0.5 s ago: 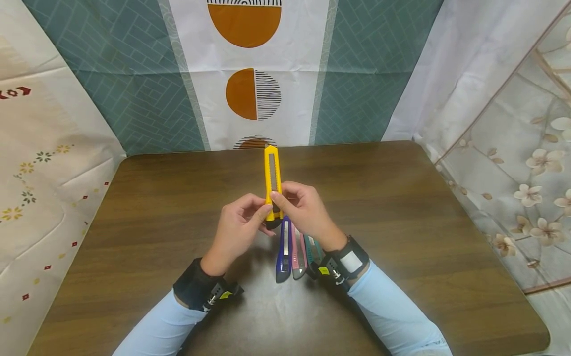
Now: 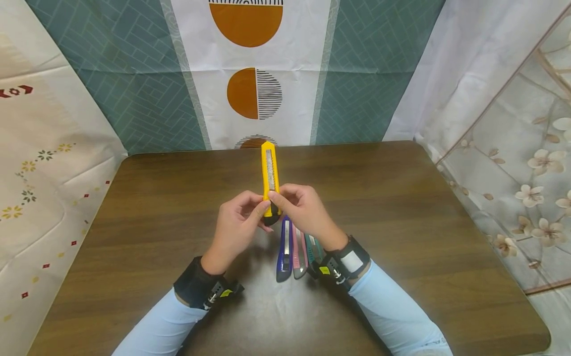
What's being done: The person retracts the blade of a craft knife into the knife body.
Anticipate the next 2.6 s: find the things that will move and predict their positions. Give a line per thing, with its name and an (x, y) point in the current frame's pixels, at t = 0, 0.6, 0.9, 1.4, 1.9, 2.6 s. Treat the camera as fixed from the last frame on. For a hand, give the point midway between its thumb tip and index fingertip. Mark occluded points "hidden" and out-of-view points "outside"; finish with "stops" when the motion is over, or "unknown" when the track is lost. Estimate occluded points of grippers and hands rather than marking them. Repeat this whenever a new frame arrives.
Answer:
yellow craft knife: (270, 182) (270, 182) (271, 184) (271, 230) (272, 243) (272, 248)
left hand: (269, 205) (268, 204) (271, 212) (267, 258) (268, 273) (269, 271)
right hand: (265, 198) (264, 199) (266, 201) (269, 208) (271, 219) (268, 223)

